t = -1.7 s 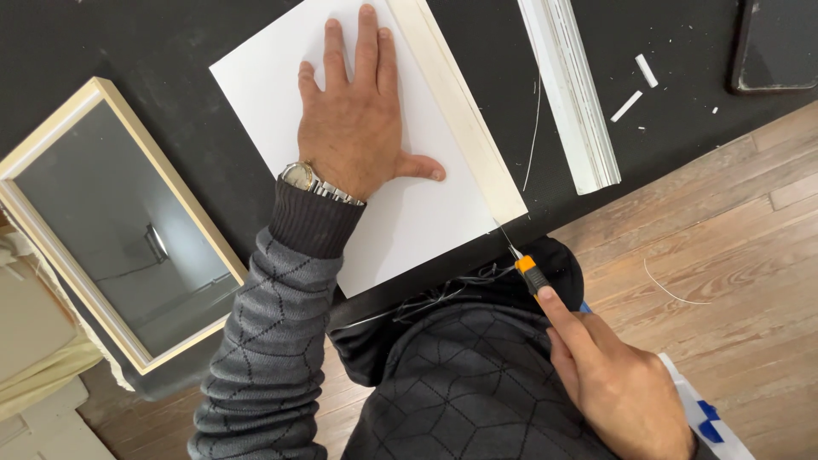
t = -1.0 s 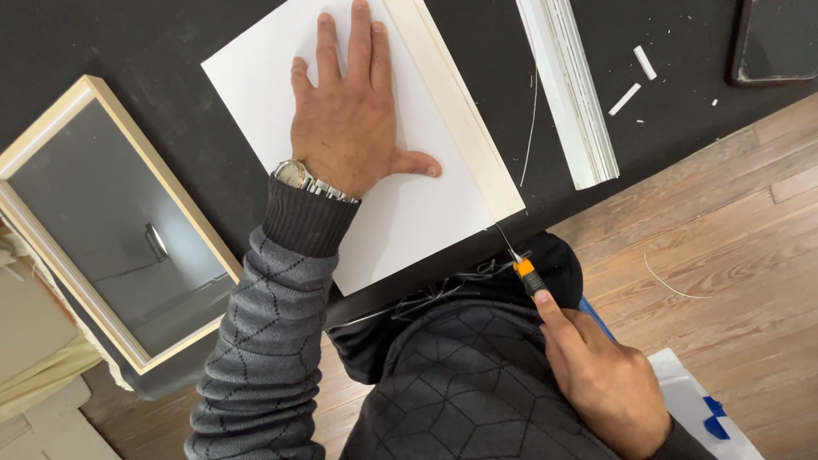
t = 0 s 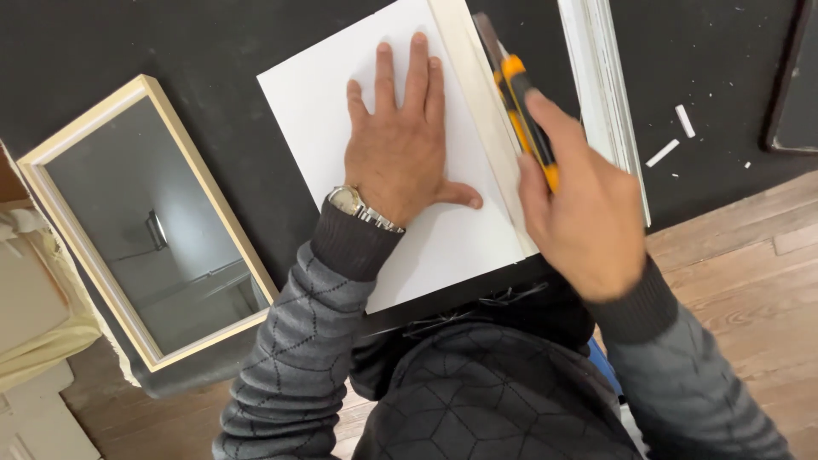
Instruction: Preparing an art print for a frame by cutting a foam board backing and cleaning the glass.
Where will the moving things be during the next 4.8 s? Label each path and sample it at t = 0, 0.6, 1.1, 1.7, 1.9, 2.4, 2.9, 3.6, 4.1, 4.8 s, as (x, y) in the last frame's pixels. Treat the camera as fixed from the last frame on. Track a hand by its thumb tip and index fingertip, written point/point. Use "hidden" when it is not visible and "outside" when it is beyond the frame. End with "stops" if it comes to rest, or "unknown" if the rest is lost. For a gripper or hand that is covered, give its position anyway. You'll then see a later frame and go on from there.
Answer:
yellow and black utility knife: (524, 102) (455, 51) (460, 73) (548, 275) (558, 294) (563, 314) (561, 318) (602, 336) (567, 296) (561, 286)
right hand: (524, 159)/(541, 94) (466, 98)/(464, 33) (471, 125)/(467, 62) (561, 329)/(558, 267) (579, 353)/(573, 299) (584, 375)/(577, 322) (570, 370)/(573, 331) (600, 367)/(622, 334) (572, 339)/(582, 294) (570, 331)/(577, 280)

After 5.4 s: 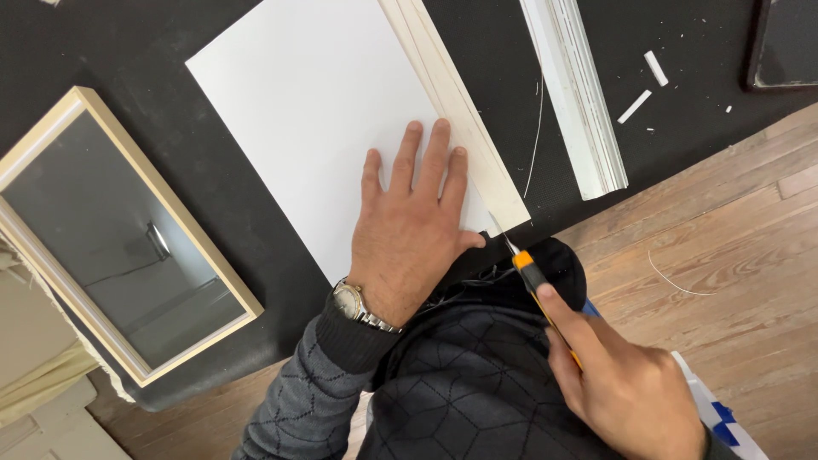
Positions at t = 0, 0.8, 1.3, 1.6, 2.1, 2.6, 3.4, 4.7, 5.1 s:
white foam board with orange art print: (343, 138) (343, 138) (343, 138) (343, 138) (343, 138) (343, 138) (365, 113) (459, 128) (432, 107)
yellow and black utility knife: (536, 282) (564, 298) (779, 269) (583, 155) (538, 112) (536, 160) (532, 243) (746, 104) outside
long thin white foam offcut: hidden hidden (440, 96) (440, 96) (464, 100) (570, 196) (649, 268) stops
fine curved white foam sliver: (538, 138) (538, 138) (538, 138) (538, 138) (473, 41) (566, 111) (721, 227) hidden hidden
left hand: (482, 248)/(456, 152) (482, 248)/(454, 150) (404, 205)/(330, 107) (358, 202)/(281, 123) (337, 219)/(247, 151) (313, 186)/(221, 124) (281, 12)/outside (262, 248)/(249, 208) (218, 304)/(166, 272)
right hand: (554, 338)/(546, 288) (570, 340)/(577, 293) (732, 264)/(768, 239) (540, 182)/(596, 159) (543, 145)/(572, 127) (817, 256)/(804, 272) (481, 276)/(469, 261) (663, 132)/(666, 93) (643, 34)/outside

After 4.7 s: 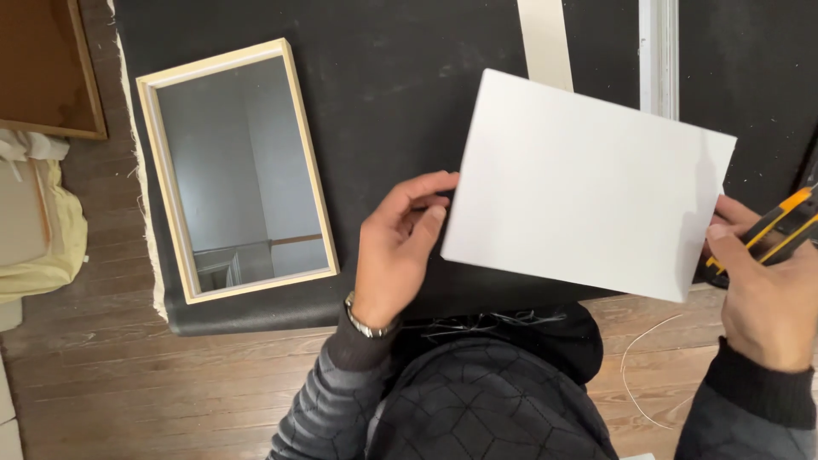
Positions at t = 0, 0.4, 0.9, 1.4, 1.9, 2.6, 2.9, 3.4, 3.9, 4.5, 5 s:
white foam board with orange art print: (588, 183) (593, 159) (577, 131) (580, 111) (503, 111) (508, 109) (523, 123) (574, 61) (589, 82) (534, 103) (506, 115)
yellow and black utility knife: (773, 230) (787, 151) outside outside outside outside (749, 56) (750, 83) stops
left hand: (441, 209)/(448, 177) (466, 217)/(481, 177) (409, 153)/(403, 104) (401, 142)/(389, 90) (365, 130)/(339, 89) (361, 151)/(349, 107) (350, 168)/(370, 134) (429, 199)/(433, 174) (442, 256)/(449, 224) (425, 272)/(430, 235) (422, 276)/(424, 233)
right hand: (717, 232)/(722, 209) (721, 167)/(716, 148) (741, 120)/(704, 125) (746, 96)/(700, 114) (740, 107)/(727, 123) (729, 115)/(726, 114) (720, 94)/(760, 80) (654, 132)/(636, 79) (741, 68)/(694, 45) (734, 64)/(611, 50) (546, 126)/(471, 119)

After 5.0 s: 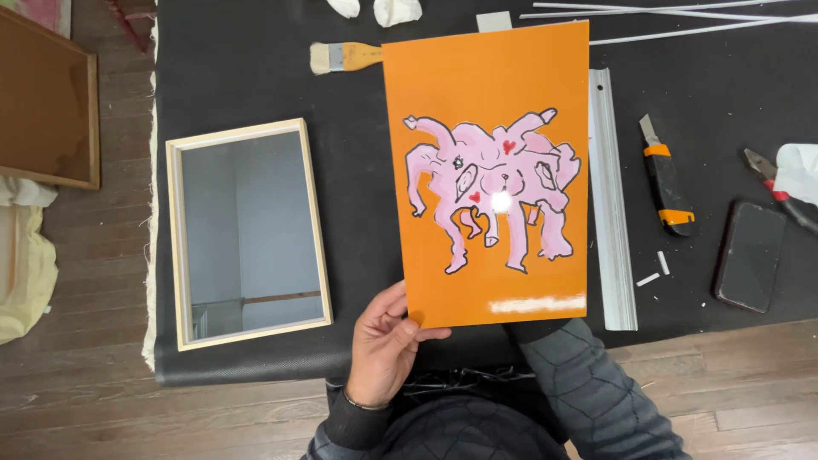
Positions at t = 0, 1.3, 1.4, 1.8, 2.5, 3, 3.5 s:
white foam board with orange art print: (492, 181) (584, 209) (587, 212) (590, 229) (585, 282) (543, 252) (375, 256)
light wooden picture frame with glass: (248, 234) (248, 234) (248, 234) (265, 217) (313, 187) (299, 214) (299, 214)
left hand: (414, 318)/(416, 278) (169, 225)/(180, 216) (176, 224)/(183, 213) (207, 228)/(208, 221) (236, 243)/(248, 200) (236, 236)/(234, 205) (270, 353)/(275, 296)
right hand: (526, 194)/(462, 182) (573, 222)/(528, 232) (565, 233)/(521, 241) (593, 233)/(545, 249) (583, 255)/(531, 281) (544, 231)/(492, 224) (456, 282)/(456, 245)

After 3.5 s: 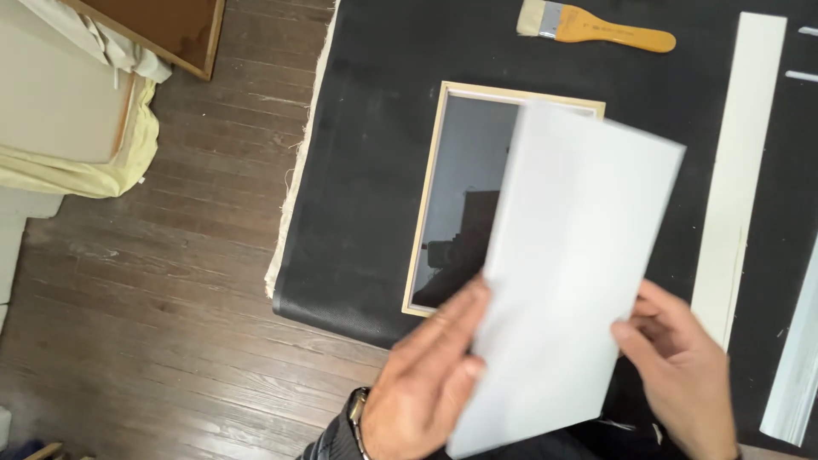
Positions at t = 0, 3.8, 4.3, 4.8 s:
white foam board with orange art print: (569, 275) (675, 249) (538, 226) (532, 205)
left hand: (481, 362)/(481, 291) (572, 325)/(586, 279) (458, 247)/(446, 192) (461, 234)/(449, 181)
right hand: (620, 326)/(629, 284) (725, 314)/(723, 295) (620, 259)/(633, 226) (608, 235)/(621, 201)

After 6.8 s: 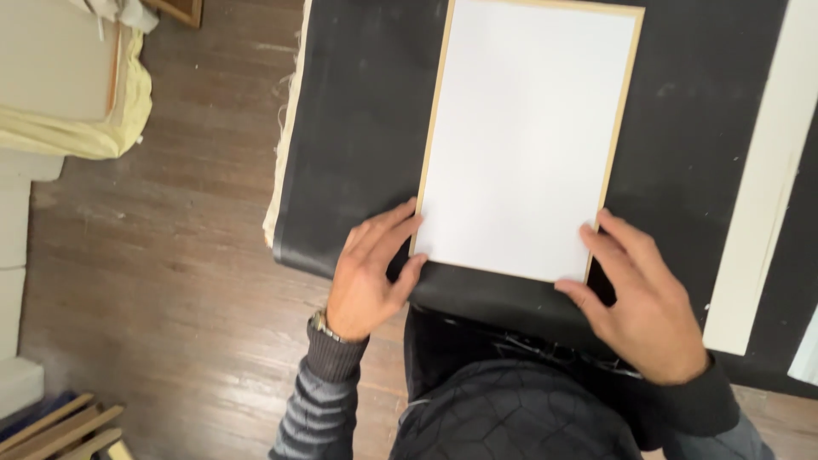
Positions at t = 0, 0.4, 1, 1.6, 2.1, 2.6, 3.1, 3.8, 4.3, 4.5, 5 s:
white foam board with orange art print: (527, 138) (523, 137) (528, 129) (480, 131) (473, 123) (425, 100) (420, 75) (428, 87) (443, 86) (472, 82) (698, 176)
light wooden picture frame with glass: (527, 138) (527, 138) (527, 138) (527, 138) (470, 121) (424, 98) (421, 77) stops
left hand: (420, 256)/(417, 215) (426, 252)/(419, 204) (432, 244)/(421, 197) (384, 229)/(372, 178) (369, 225)/(366, 181) (330, 197)/(324, 156) (320, 187)/(316, 152) (372, 203)/(340, 148) (372, 239)/(345, 194) (364, 251)/(339, 214) (477, 129)/(480, 67)
right hand: (559, 284)/(587, 229) (553, 277)/(592, 217) (558, 270)/(599, 213) (532, 271)/(553, 200) (532, 259)/(545, 205) (487, 228)/(493, 174) (478, 213)/(475, 174) (512, 182)/(520, 140) outside unknown

